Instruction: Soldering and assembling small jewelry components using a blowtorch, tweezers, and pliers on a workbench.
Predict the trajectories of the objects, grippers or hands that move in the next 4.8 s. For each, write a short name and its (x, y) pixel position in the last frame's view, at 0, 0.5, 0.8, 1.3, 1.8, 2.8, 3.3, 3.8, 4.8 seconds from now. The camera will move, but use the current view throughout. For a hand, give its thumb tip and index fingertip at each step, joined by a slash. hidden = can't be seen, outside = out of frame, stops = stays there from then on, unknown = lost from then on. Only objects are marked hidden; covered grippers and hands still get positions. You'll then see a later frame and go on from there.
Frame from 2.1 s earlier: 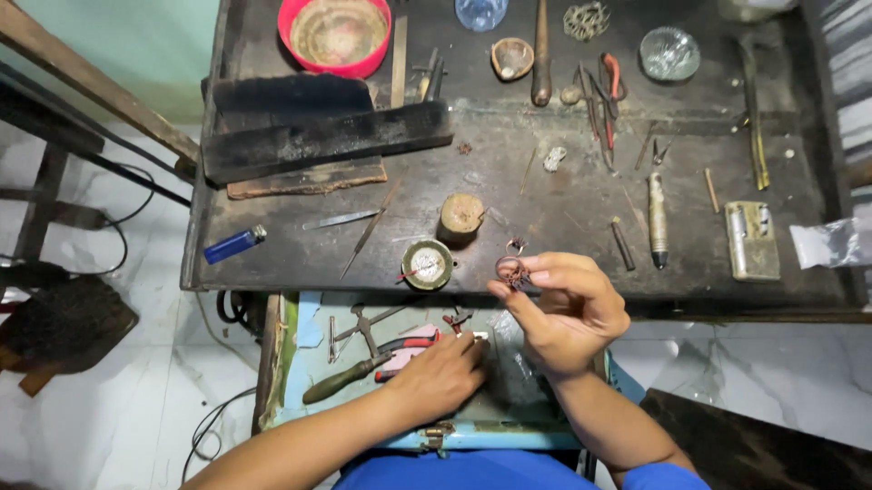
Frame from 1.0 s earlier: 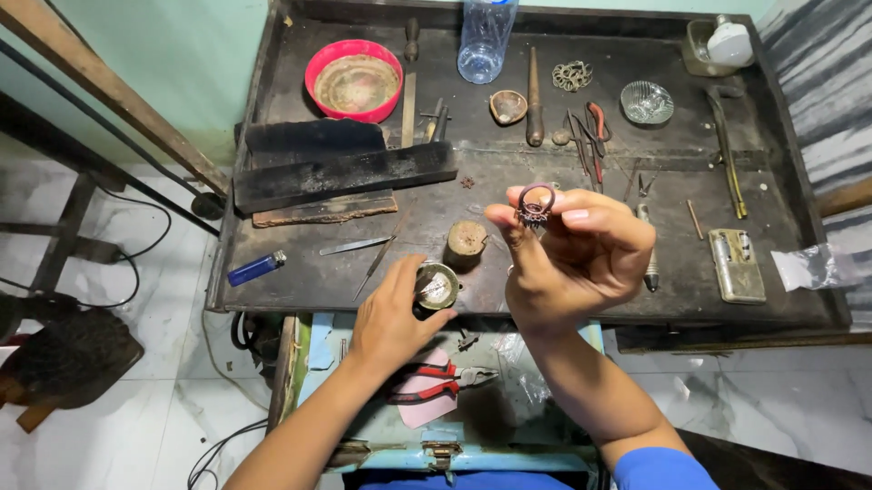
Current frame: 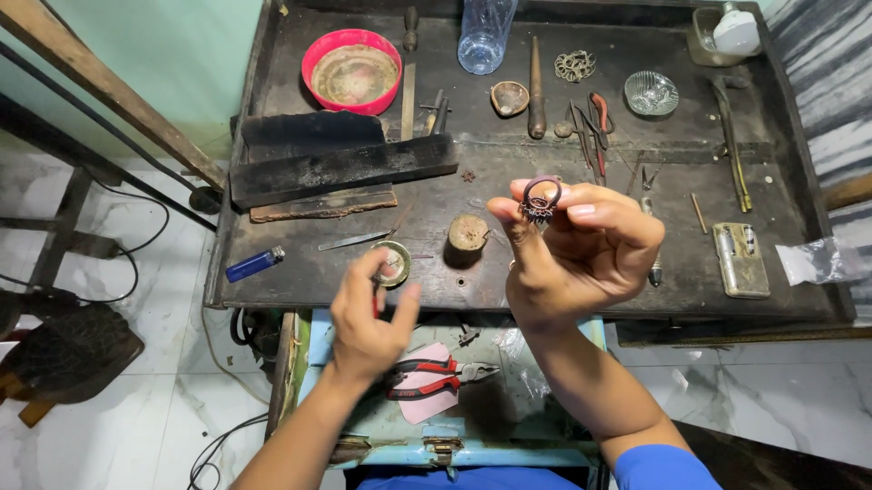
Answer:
copper ring with ornate setting: (540, 201) (526, 218) (523, 225) (528, 233) (533, 244) (528, 243) (511, 241) (501, 231) (481, 193)
small red-handled needle-nose pliers: (380, 297) (476, 353) (473, 348) (476, 340) (476, 341) (476, 337) (473, 336) stops
left hand: (416, 289)/(393, 258) (481, 357)/(490, 350) (480, 350)/(488, 340) (477, 347)/(486, 336) (477, 348)/(487, 334) (474, 346)/(484, 330) (474, 344)/(484, 329) (473, 344)/(479, 333) (467, 339)/(479, 329)
right hand: (504, 208)/(582, 221) (491, 226)/(563, 235) (490, 228)/(557, 238) (498, 234)/(561, 244) (499, 244)/(571, 240) (537, 262)/(527, 239) (520, 258)/(511, 235) (502, 232)/(504, 211) (469, 211)/(486, 176)

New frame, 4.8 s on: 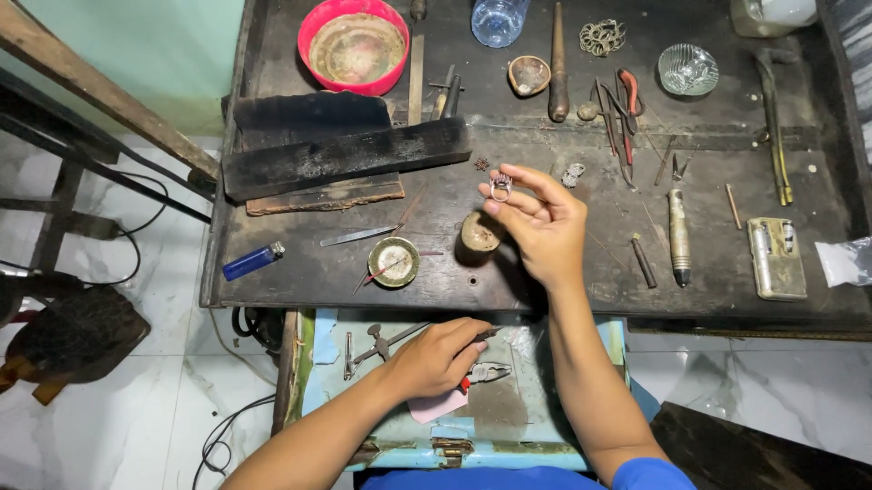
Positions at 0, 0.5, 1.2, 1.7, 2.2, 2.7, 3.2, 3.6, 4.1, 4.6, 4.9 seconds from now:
copper ring with ornate setting: (500, 186) (490, 200) (490, 201) (493, 202) (499, 208) (495, 209) (491, 201) (490, 199) (489, 201) (496, 207) (503, 210)
right hand: (486, 206)/(506, 167) (476, 218)/(498, 181) (475, 218)/(498, 185) (477, 218)/(501, 186) (482, 223)/(511, 195) (480, 227)/(503, 187) (478, 215)/(522, 153) (476, 215)/(516, 154) (478, 215)/(509, 160) (481, 222)/(507, 195) (485, 225)/(516, 200)

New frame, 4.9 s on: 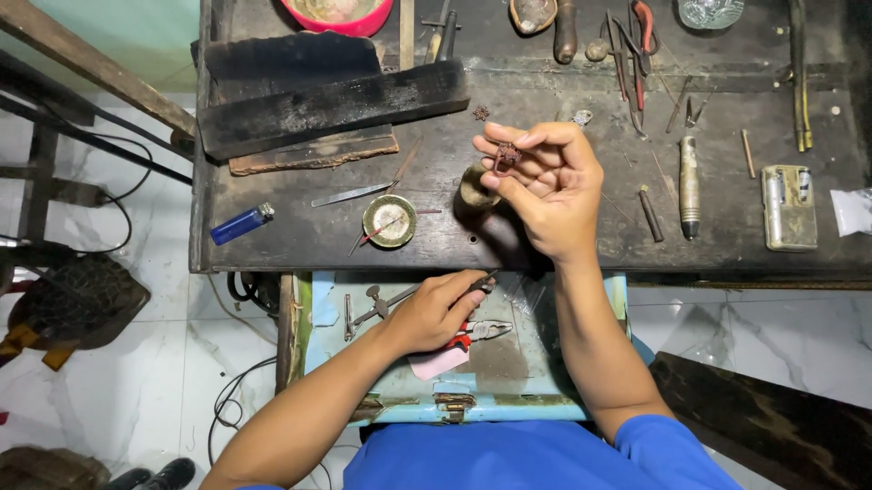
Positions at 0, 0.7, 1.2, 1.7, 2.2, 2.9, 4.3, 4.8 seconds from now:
copper ring with ornate setting: (505, 158) (502, 157) (500, 161) (502, 171) (514, 216) (507, 214) stops
small red-handled needle-nose pliers: (481, 286) (483, 285) (483, 286) (464, 283) (473, 256) (479, 240) stops
left hand: (479, 290)/(494, 279) (481, 291)/(494, 280) (479, 290)/(494, 280) (476, 283)/(492, 276) (480, 255)/(501, 242) (485, 239)/(506, 238) (486, 235)/(500, 247) (489, 232)/(496, 257)
right hand: (486, 176)/(520, 146) (485, 175)/(523, 122) (486, 180)/(520, 136) (483, 189)/(512, 156) (504, 227)/(527, 205) (501, 227)/(519, 209) stops

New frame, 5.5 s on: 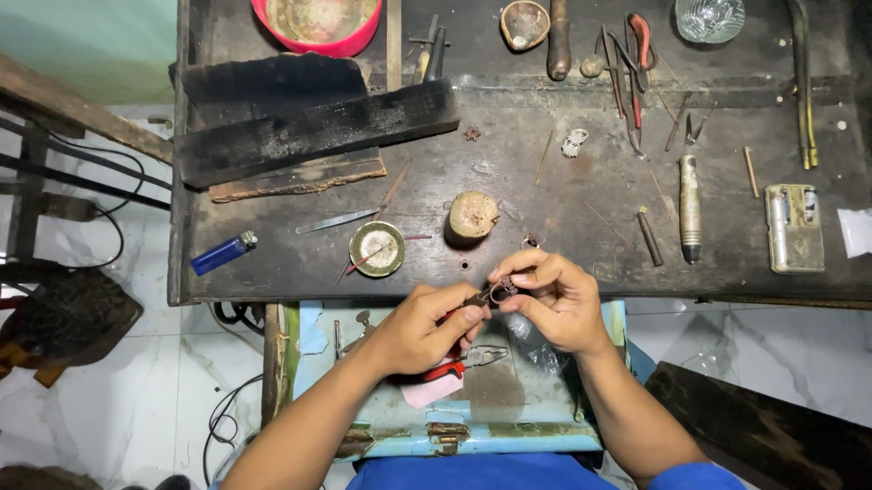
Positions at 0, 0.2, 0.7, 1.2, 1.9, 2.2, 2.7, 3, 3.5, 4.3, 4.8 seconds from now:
copper ring with ornate setting: (501, 290) (505, 300) (510, 320) (512, 333) (511, 331) (526, 297) (525, 291) (530, 291) (523, 240) (510, 232) (500, 254)
small red-handled needle-nose pliers: (467, 306) (470, 315) (478, 328) (484, 337) (484, 336) (478, 318) (459, 288) stops
left hand: (480, 305)/(478, 331) (483, 318)/(477, 345) (485, 329)/(477, 353) (489, 341)/(477, 361) (491, 339)/(483, 361) (483, 321)/(486, 333) (463, 291)/(471, 306) (465, 292)/(473, 307) (460, 289)/(471, 303) (463, 292)/(467, 310) (457, 290)/(460, 308)
right hand: (503, 300)/(516, 284) (504, 313)/(517, 287) (513, 329)/(519, 307) (512, 345)/(525, 330) (512, 345)/(522, 329) (524, 312)/(544, 286) (511, 305)/(547, 292) (515, 300)/(552, 288) (513, 252)/(574, 234) (494, 249)/(553, 210) (481, 263)/(502, 227)

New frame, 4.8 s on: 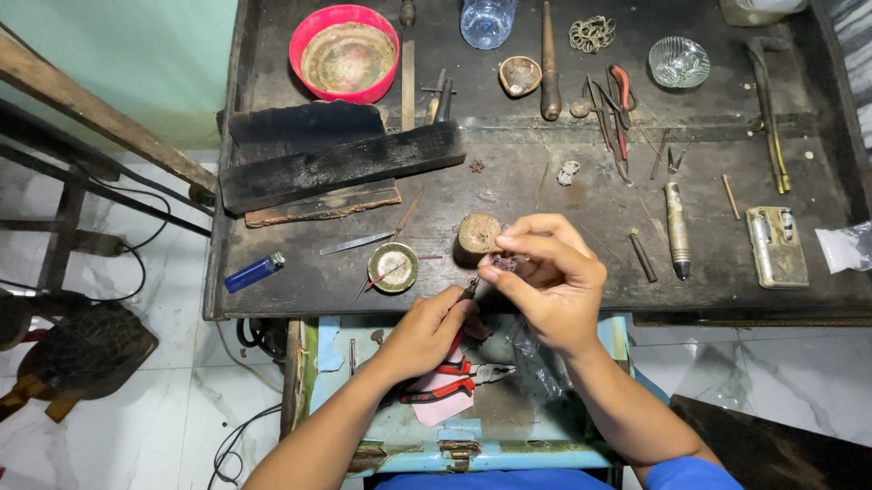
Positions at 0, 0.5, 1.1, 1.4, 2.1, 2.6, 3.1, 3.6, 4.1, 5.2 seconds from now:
copper ring with ornate setting: (504, 260) (502, 250) (512, 256) (511, 258) (509, 250) (483, 270) (472, 284) (461, 299) (468, 288) (465, 293)
small red-handled needle-nose pliers: (466, 297) (467, 296) (467, 302) (471, 345) (469, 359) (454, 365) stops
left hand: (466, 303)/(469, 320) (472, 303)/(479, 319) (473, 313)/(480, 327) (481, 353)/(478, 348) (473, 371)/(481, 354) (418, 313)/(427, 245) (457, 366)/(442, 281) (472, 367)/(498, 343) (432, 349)/(373, 281) (448, 302)/(455, 291)
right hand: (487, 269)/(505, 236) (489, 268)/(520, 223) (490, 268)/(562, 211) (489, 270)/(560, 217) (495, 268)/(526, 245) (480, 293)/(488, 260) (471, 307)/(482, 269) (472, 323)/(462, 290) (470, 309)/(479, 271) (466, 304)/(482, 280)

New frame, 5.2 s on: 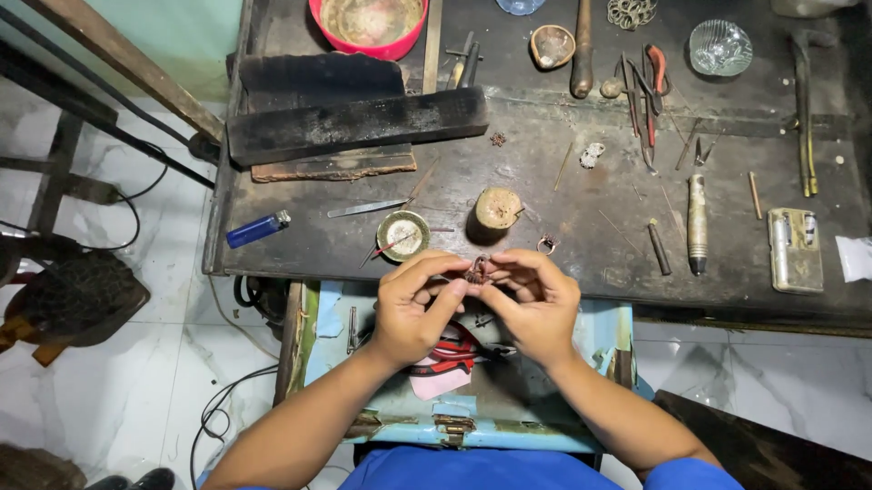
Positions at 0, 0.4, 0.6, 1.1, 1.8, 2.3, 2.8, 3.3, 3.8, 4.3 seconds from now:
copper ring with ornate setting: (477, 271) (478, 270) (474, 278) (472, 285) (471, 288) (471, 288) (475, 277) (471, 281) (479, 273) (475, 286)
left hand: (460, 279)/(468, 268) (469, 284)/(474, 265) (473, 288)/(475, 270) (472, 292)/(476, 284) (470, 292)/(476, 288) (468, 289)/(476, 288) (464, 285)/(467, 274) (463, 276)/(476, 275) (473, 283)/(475, 264) (471, 289)/(480, 280)
right hand: (476, 282)/(495, 259) (482, 285)/(491, 253) (478, 289)/(483, 264) (476, 291)/(478, 272) (477, 295)/(478, 277) (476, 297)/(477, 278) (476, 292)/(484, 266) (470, 291)/(479, 256) (483, 285)/(492, 249) (476, 297)/(486, 267)

